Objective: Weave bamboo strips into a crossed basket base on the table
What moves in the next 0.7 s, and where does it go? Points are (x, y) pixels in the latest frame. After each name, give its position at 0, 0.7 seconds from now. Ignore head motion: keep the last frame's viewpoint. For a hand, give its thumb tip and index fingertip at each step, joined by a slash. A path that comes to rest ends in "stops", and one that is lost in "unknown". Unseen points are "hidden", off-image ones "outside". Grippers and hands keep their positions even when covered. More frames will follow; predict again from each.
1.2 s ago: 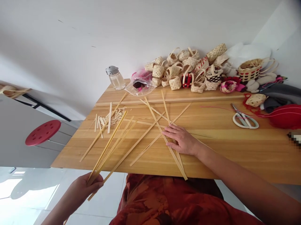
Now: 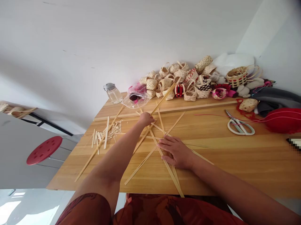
bundle of bamboo strips: (153, 114) (159, 109)
left hand: (155, 120)/(153, 120) (162, 116)/(160, 116)

